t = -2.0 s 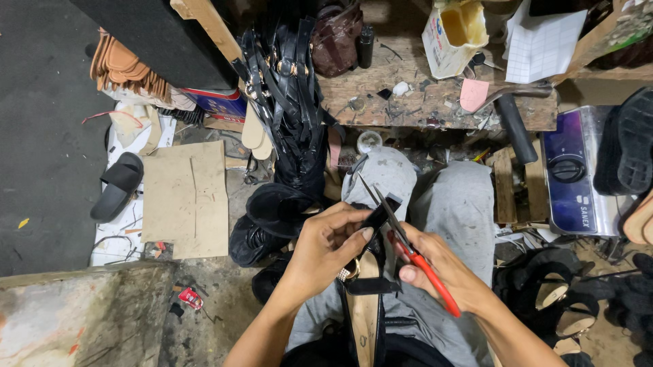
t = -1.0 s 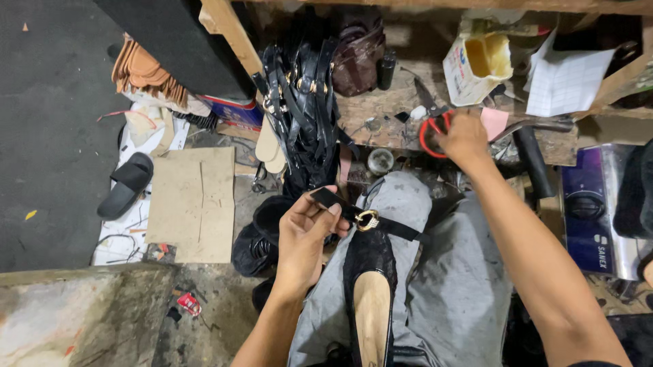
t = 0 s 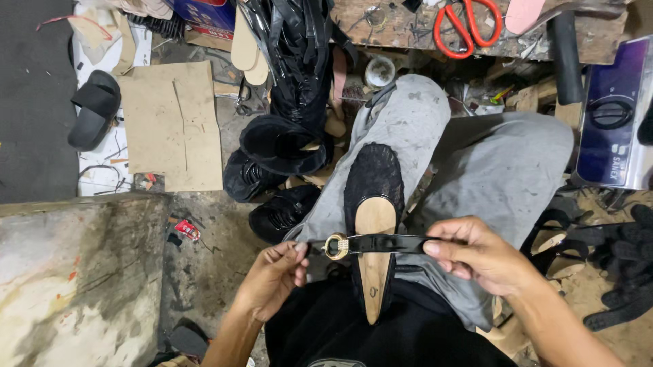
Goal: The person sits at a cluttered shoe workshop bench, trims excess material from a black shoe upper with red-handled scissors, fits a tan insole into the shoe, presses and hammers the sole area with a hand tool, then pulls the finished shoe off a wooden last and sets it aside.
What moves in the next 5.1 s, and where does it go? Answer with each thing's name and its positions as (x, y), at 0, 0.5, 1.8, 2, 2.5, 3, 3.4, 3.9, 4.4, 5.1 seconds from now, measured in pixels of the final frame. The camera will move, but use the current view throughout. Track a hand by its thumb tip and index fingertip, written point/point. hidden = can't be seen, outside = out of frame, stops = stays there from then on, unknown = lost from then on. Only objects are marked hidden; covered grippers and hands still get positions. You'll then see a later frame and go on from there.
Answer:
black lace shoe on wooden last: (374, 224) (401, 236) (459, 255) (421, 233) (414, 238) (404, 229) (444, 245) (466, 261) (437, 250) (387, 249)
black strap with gold buckle: (357, 245) (397, 255) (433, 291) (397, 270) (386, 272) (376, 266) (412, 282) (442, 297) (404, 298) (367, 307)
left hand: (299, 246)/(306, 251) (369, 260)/(370, 259) (396, 249)/(398, 249) (379, 237)/(380, 236) (366, 238)/(366, 239) (361, 232)/(362, 232) (383, 241)/(382, 240) (405, 249)/(401, 249) (396, 253)/(394, 250) (384, 245)/(402, 251)
right hand: (432, 246)/(431, 251) (425, 256)/(427, 256) (462, 281)/(461, 257) (437, 273)/(445, 273) (423, 273)/(429, 269) (414, 270)/(422, 270) (444, 277)/(441, 249) (466, 278)/(454, 258) (458, 303)/(466, 300) (453, 297)/(460, 299)

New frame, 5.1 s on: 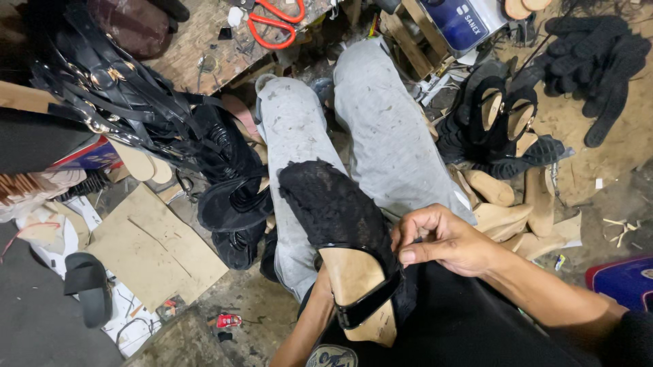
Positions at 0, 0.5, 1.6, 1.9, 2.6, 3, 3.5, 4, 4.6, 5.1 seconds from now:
black lace shoe on wooden last: (347, 250) (353, 255) (313, 109) (301, 107) (305, 113) (303, 114) (302, 110) (308, 112) (305, 116) (302, 120)
black strap with gold buckle: (362, 307) (376, 311) (300, 110) (295, 132) (300, 139) (300, 140) (298, 134) (300, 140) (300, 139) (293, 122)
left hand: (351, 243)/(370, 235) (367, 227)/(397, 242) (299, 150)/(283, 108) (297, 146)/(267, 107) (300, 155)/(275, 118) (304, 156)/(275, 118) (300, 146)/(273, 119) (303, 151)/(278, 126) stops
right hand: (406, 258)/(414, 254) (395, 250)/(382, 242) (312, 135)/(296, 92) (309, 138)/(301, 123) (316, 144)/(313, 133) (317, 139)/(309, 130) (313, 136)/(307, 123) (311, 145)/(307, 128) (313, 147)/(305, 124) (301, 124)/(286, 109)

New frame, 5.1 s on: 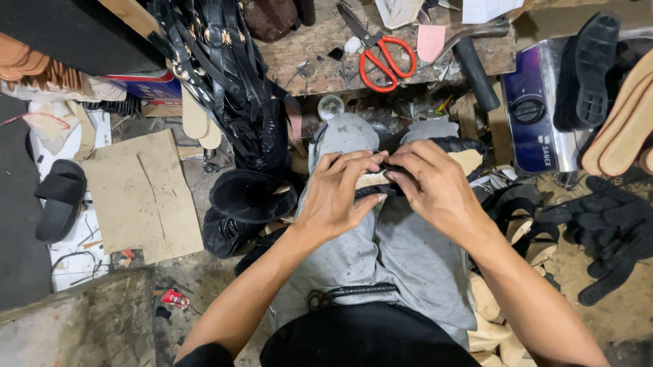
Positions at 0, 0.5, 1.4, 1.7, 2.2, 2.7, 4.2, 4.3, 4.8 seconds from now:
black lace shoe on wooden last: (398, 174) (396, 172) (396, 165) (394, 164) (393, 161) (393, 161) (389, 182) (389, 180) (400, 178)
black strap with gold buckle: (388, 171) (384, 164) (385, 168) (379, 168) (379, 164) (378, 167) (378, 183) stops
left hand: (381, 198)/(372, 167) (380, 197)/(372, 155) (379, 193)/(375, 143) (378, 192)/(378, 147) (376, 189)/(375, 158) (374, 193)/(372, 171) (372, 213)/(369, 174) (373, 206)/(368, 171) (374, 193)/(367, 172)
right hand: (393, 177)/(390, 159) (396, 171)/(391, 162) (395, 179)/(389, 166) (388, 180)/(385, 168) (387, 179)/(383, 164) (391, 182)/(383, 169) (382, 194)/(389, 186) (381, 193)/(388, 186) (386, 195)/(396, 159)

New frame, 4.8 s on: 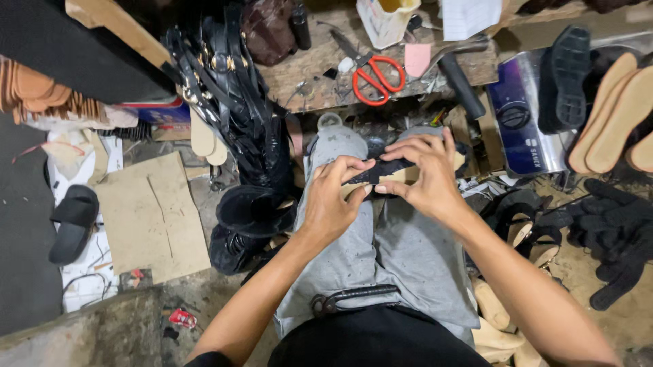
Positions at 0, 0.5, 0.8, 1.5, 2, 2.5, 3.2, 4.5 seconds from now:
black lace shoe on wooden last: (390, 173) (392, 172) (391, 167) (382, 146) (377, 133) (385, 140) (385, 144) (387, 134)
black strap with gold buckle: (373, 176) (376, 177) (374, 169) (360, 153) (360, 139) (368, 145) (364, 155) (364, 138)
black-handled cobbler's hammer: (457, 77) (457, 77) (457, 77) (455, 68) (486, 117) (450, 203) (403, 172) (442, 152)
left hand: (367, 188)/(359, 168) (367, 187)/(361, 164) (365, 186)/(359, 158) (322, 131)/(323, 131) (326, 119)/(328, 124) (334, 123)/(337, 128) (332, 132)/(334, 135) (341, 121)/(339, 119)
right hand: (379, 191)/(386, 158) (384, 193)/(391, 161) (379, 185)/(386, 153) (448, 70)/(473, 45) (458, 132)/(466, 123) (419, 194)/(423, 187) (389, 191)/(392, 185) (423, 166)/(425, 178)

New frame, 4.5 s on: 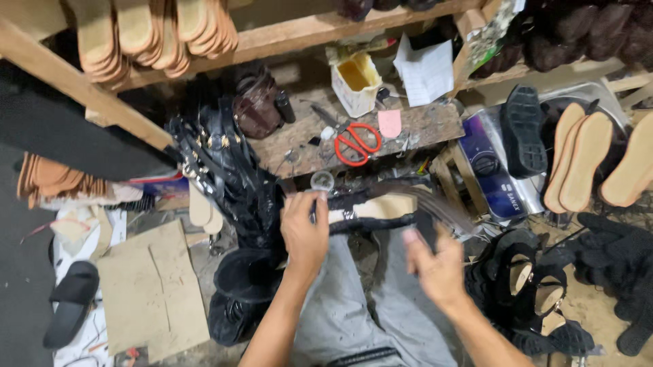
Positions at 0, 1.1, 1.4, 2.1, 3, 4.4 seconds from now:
black lace shoe on wooden last: (369, 206) (368, 199) (387, 215) (388, 232) (370, 242) (366, 258)
black strap with gold buckle: (348, 211) (374, 233) (406, 240) (405, 232) (370, 284) (389, 301)
black-handled cobbler's hammer: (426, 216) (431, 140) stops
left hand: (324, 197)/(322, 195) (325, 212)/(383, 193) (320, 245)/(308, 203) (340, 282)/(347, 264) (321, 227)/(378, 219) (342, 238)/(344, 217)
right hand: (409, 233)/(412, 243) (367, 279)/(411, 229) (408, 303)/(431, 249) (434, 299)/(419, 257) (364, 314)/(423, 294) (389, 300)/(381, 313)

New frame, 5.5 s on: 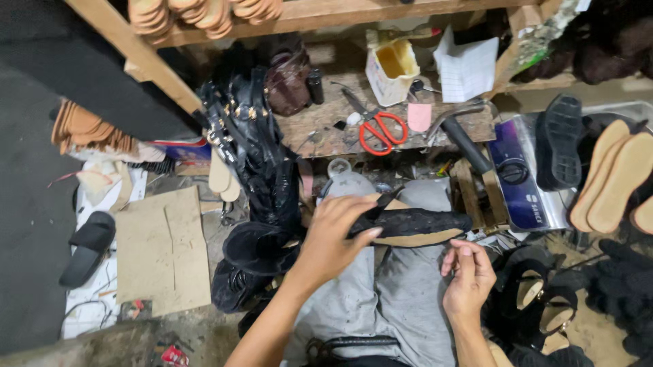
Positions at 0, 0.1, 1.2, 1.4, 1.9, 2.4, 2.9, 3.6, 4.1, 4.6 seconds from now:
black lace shoe on wooden last: (400, 224) (390, 222) (404, 196) (402, 200) (369, 218) (377, 217) (410, 219) (365, 217) (364, 222) (397, 206)
black strap with gold buckle: (382, 205) (380, 202) (380, 192) (377, 194) (357, 204) (364, 201) (394, 205) (353, 204) (351, 212) (375, 202)
left hand: (373, 236)/(367, 208) (346, 244)/(343, 213) (336, 154)/(353, 159) (329, 160)/(351, 166) (314, 212)/(319, 200) (315, 209)/(323, 200) (349, 204)/(358, 196) (305, 213)/(321, 202) (313, 227)/(320, 218) (330, 167)/(353, 173)
right hand: (466, 249)/(454, 245) (462, 246)/(451, 242) (457, 243)/(446, 240) (453, 244)/(442, 242) (392, 280)/(406, 282) (414, 260)/(413, 269) (485, 260)/(461, 274) (458, 244)/(439, 260) (461, 246)/(442, 262) (474, 256)/(451, 267)

